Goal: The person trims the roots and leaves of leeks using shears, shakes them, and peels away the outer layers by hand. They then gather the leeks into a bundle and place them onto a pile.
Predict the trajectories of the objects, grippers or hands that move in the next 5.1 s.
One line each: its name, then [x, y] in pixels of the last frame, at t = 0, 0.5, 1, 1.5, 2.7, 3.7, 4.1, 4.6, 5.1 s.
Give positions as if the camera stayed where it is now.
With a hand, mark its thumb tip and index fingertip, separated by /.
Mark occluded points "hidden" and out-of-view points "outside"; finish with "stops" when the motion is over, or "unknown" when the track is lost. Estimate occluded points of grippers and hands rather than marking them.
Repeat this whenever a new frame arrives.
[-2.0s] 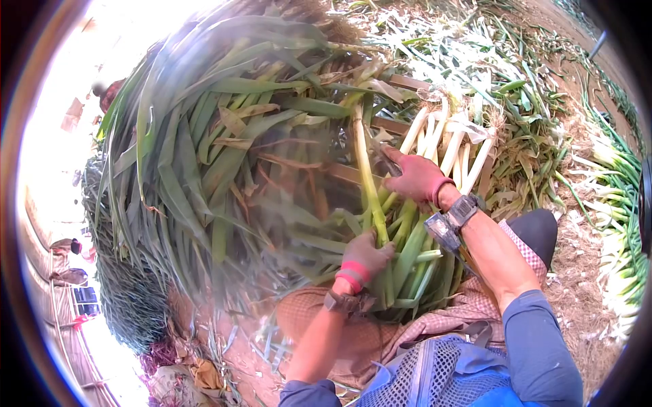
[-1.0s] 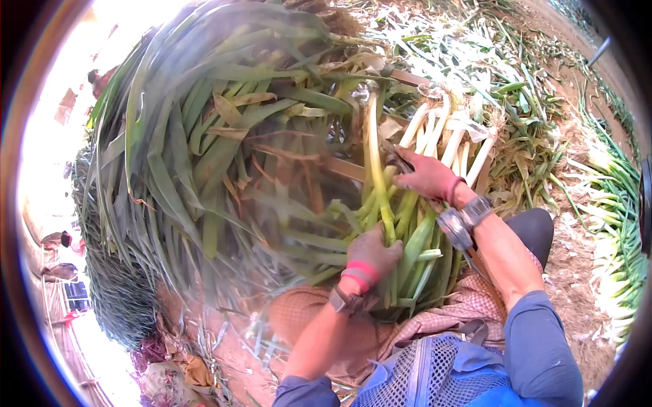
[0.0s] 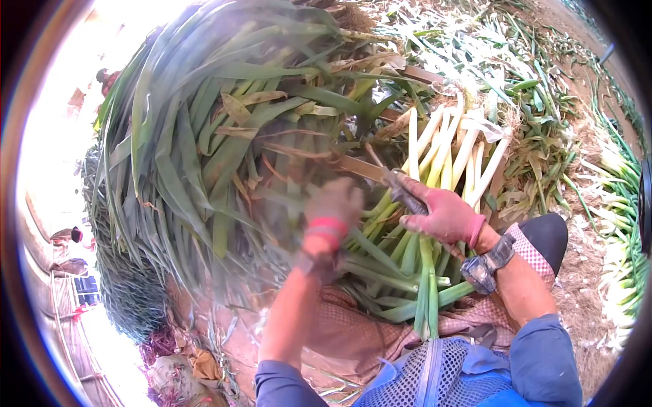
dark metal trimming tool: [400, 190] [394, 201] [388, 194] [397, 203] [379, 192] [383, 137] [413, 157] [398, 124] [392, 158]
leek with yellow-green stalk: hidden hidden hidden [308, 184] [345, 166] [366, 170] [387, 185] [388, 181] [404, 185]
left hand: [359, 192]/[350, 187] [338, 217]/[317, 205] [288, 187]/[264, 174] [304, 208]/[296, 213] [357, 178]/[339, 170] [374, 191]/[365, 182] [399, 217]/[387, 207] [405, 221]/[383, 209] [416, 234]/[398, 218]
right hand: [407, 214]/[406, 170] [403, 229]/[399, 185] [403, 234]/[397, 183] [408, 242]/[403, 189] [392, 223]/[387, 177] [392, 154]/[388, 119] [415, 179]/[415, 142] [402, 144]/[400, 115] [398, 181]/[394, 145]

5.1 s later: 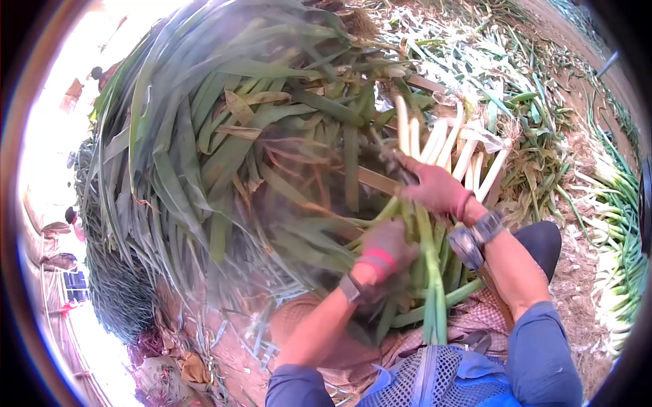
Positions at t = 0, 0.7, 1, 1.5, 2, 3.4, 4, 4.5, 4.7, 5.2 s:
dark metal trimming tool: [395, 166] [379, 210] [393, 208] [366, 173] [370, 150] [409, 189] [388, 201] [402, 202] [399, 208] [404, 197]
leek with yellow-green stalk: [406, 193] [422, 170] stops
leek with cream stalk and broad leaves: hidden hidden [344, 166] [340, 157] [348, 155] [431, 187] [402, 151] stops
thin curved leek: hidden hidden hidden hidden hidden hidden hidden [330, 168] [327, 174] [357, 150]
left hand: [416, 242]/[398, 226] [310, 168]/[296, 157] [338, 212]/[326, 205] [338, 170]/[326, 164] [354, 178]/[344, 167] [403, 250]/[399, 230] [329, 149]/[319, 147] [320, 194]/[314, 193] [314, 205]/[307, 202] [360, 159]/[348, 161]
right hand: [401, 189]/[397, 152] [391, 239]/[385, 190] [402, 238]/[398, 191] [373, 192]/[371, 157] [375, 170]/[375, 137] [413, 225]/[415, 176] [396, 230]/[396, 186] [405, 230]/[405, 185] [407, 238]/[404, 189] [410, 228]/[407, 182]

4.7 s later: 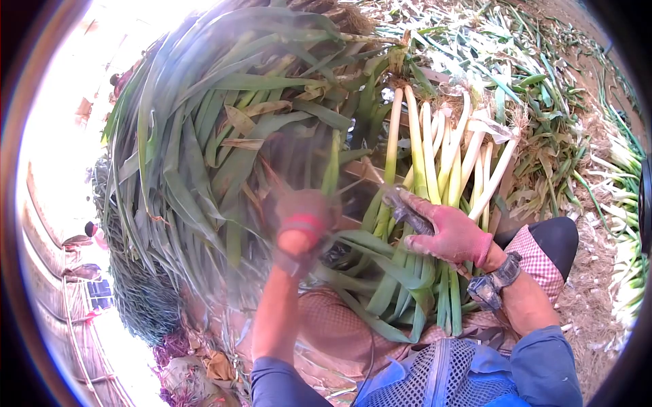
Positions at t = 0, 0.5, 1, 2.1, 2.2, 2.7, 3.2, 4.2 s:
dark metal trimming tool: [401, 209] [407, 197] [402, 198] [372, 173] [369, 160] [374, 168] [411, 204] [388, 222]
thin curved leek: [330, 178] [361, 147] [355, 157] [355, 191] [356, 191] [361, 200] [400, 234] [372, 197]
left hand: [321, 208]/[315, 205] [366, 158]/[355, 160] [371, 165]/[366, 165] [368, 209]/[358, 207] [369, 210]/[358, 208] [371, 219]/[360, 217] [384, 263]/[376, 258] [313, 211]/[306, 207]
right hand: [410, 238]/[406, 188] [413, 228]/[410, 181] [406, 225]/[402, 183] [380, 192]/[378, 155] [376, 179]/[375, 143] [382, 190]/[381, 152] [420, 235]/[416, 186] [392, 248]/[391, 203]

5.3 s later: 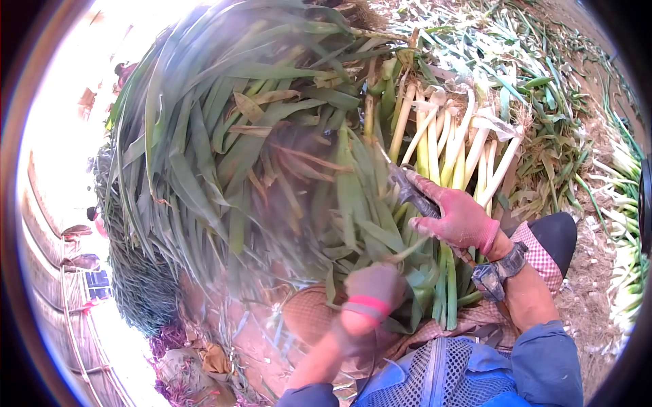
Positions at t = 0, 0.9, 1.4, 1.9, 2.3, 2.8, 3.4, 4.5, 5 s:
dark metal trimming tool: [411, 191] [402, 215] [383, 202] [384, 210] [370, 172] [392, 197] [379, 177] [426, 203] [442, 193]
thick leafy leek: [349, 193] [343, 180] [339, 191] [336, 188] [334, 183] [357, 209] [378, 232] [434, 244] [425, 226]
peeled outer leek leaf: hidden hidden hidden hidden hidden hidden [352, 181] [352, 181] [400, 177]
left hand: [398, 274]/[383, 272] [357, 186]/[343, 180] [360, 198]/[339, 183] [353, 186]/[332, 174] [348, 184]/[331, 182] [375, 208]/[354, 212] [399, 237]/[377, 237] [459, 268]/[431, 271] [424, 192]/[402, 205]
right hand: [416, 222]/[414, 174] [414, 244]/[402, 190] [386, 230]/[380, 184] [386, 234]/[376, 192] [370, 191]/[368, 155] [394, 218]/[388, 172] [387, 202]/[383, 163] [439, 232]/[428, 184] [447, 219]/[446, 172]

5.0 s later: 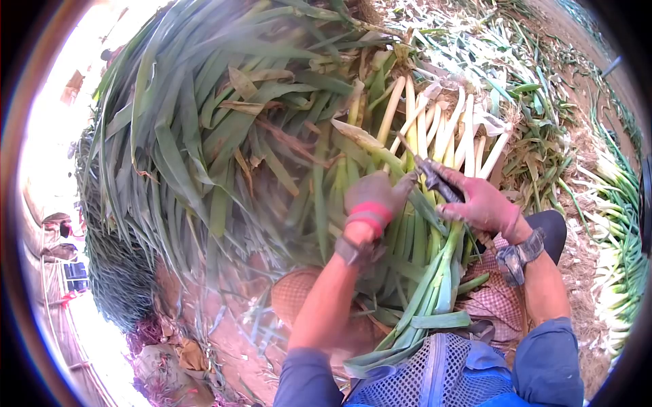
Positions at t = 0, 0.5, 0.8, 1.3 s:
dark metal trimming tool: [435, 180] [436, 185] [427, 190] [415, 183]
peeled outer leek leaf: [392, 163] [342, 104] [370, 83] hidden
left hand: [417, 179]/[393, 192] [321, 83]/[325, 83] [352, 147]/[337, 146] [281, 68]/[292, 68]
right hand: [440, 205]/[439, 160] [441, 215]/[439, 169] [432, 221]/[429, 175] [418, 216]/[413, 169]

